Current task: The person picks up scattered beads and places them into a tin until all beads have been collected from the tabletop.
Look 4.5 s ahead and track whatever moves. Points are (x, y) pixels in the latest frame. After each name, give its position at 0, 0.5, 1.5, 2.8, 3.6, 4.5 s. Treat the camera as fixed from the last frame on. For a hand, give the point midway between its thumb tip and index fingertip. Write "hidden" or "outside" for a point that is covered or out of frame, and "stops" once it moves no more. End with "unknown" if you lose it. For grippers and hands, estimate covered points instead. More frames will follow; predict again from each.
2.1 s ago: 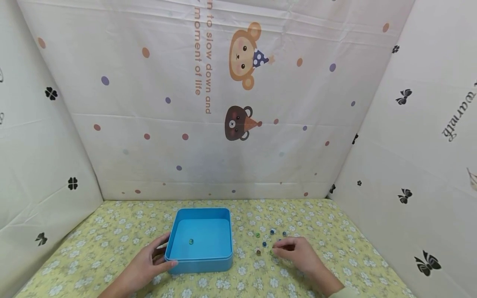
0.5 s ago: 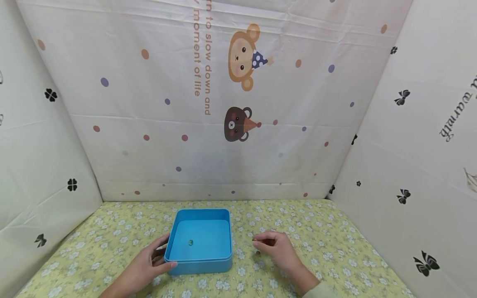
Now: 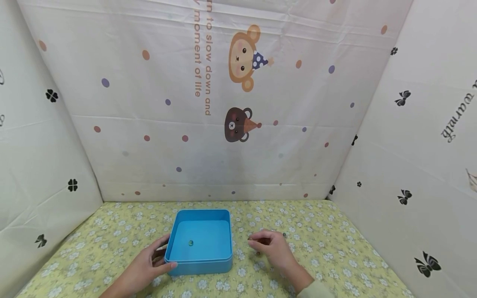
brown glass bead: (249, 239) (244, 237) (237, 232) (225, 227) (215, 224) (206, 221)
right hand: (250, 243) (245, 241) (238, 235) (225, 230) (215, 227) (206, 224)

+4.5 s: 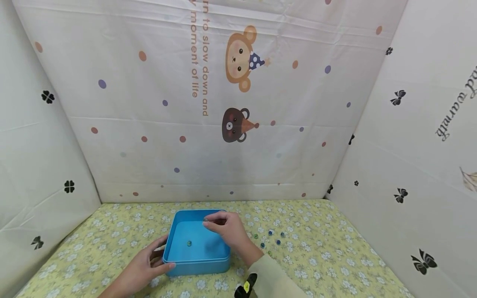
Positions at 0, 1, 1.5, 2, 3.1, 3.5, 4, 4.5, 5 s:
brown glass bead: (204, 221) (196, 226) (193, 229) (190, 231) (192, 237) (192, 240) (207, 253) stops
right hand: (204, 224) (192, 227) (190, 230) (188, 233) (191, 239) (191, 241) (192, 241) (194, 234) (205, 225)

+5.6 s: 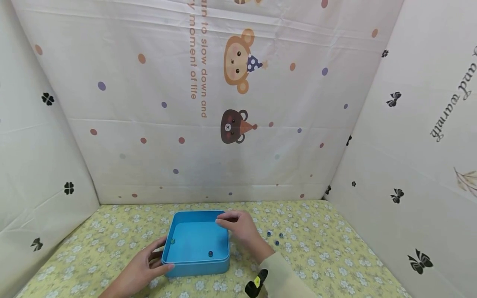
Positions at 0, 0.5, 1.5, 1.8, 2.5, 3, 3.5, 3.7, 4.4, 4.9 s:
right hand: (217, 222) (228, 221) (253, 224) (262, 225) (279, 227) (282, 234) (279, 240) (278, 244) stops

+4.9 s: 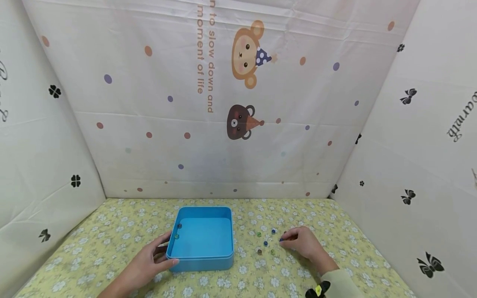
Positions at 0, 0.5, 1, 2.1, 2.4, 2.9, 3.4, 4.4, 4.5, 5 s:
dark blue glass bead: (282, 239) (281, 239) (280, 237) (273, 232) (271, 233) (266, 232) (262, 228) (252, 222) (250, 222) (247, 222)
right hand: (282, 245) (282, 244) (281, 242) (275, 236) (273, 235) (267, 235) (263, 231) (252, 226) (251, 225) (247, 226)

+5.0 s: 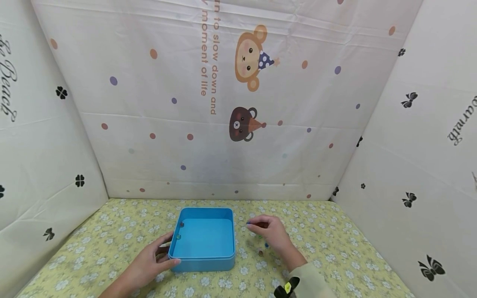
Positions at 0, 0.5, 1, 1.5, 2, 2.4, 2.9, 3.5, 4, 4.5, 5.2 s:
dark blue glass bead: (248, 223) (245, 224) (241, 226) (238, 226) (235, 226) (233, 226) (228, 224) (222, 224) (217, 224) (213, 224) (208, 224)
right hand: (248, 227) (246, 228) (241, 231) (238, 230) (235, 230) (232, 229) (227, 228) (221, 228) (216, 228) (212, 228) (206, 229)

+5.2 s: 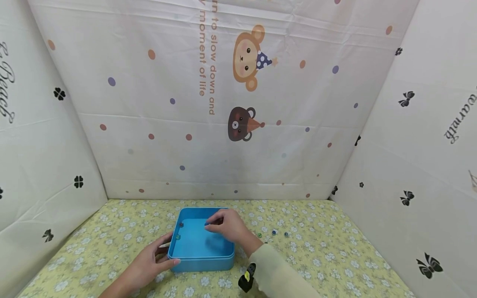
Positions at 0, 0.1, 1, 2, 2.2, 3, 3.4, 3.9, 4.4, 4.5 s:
dark blue glass bead: (207, 223) (206, 224) (201, 229) (198, 235) (192, 240) stops
right hand: (206, 229) (205, 230) (200, 234) (197, 238) (197, 235) (206, 227) (215, 224) (230, 223) (244, 225) (246, 225)

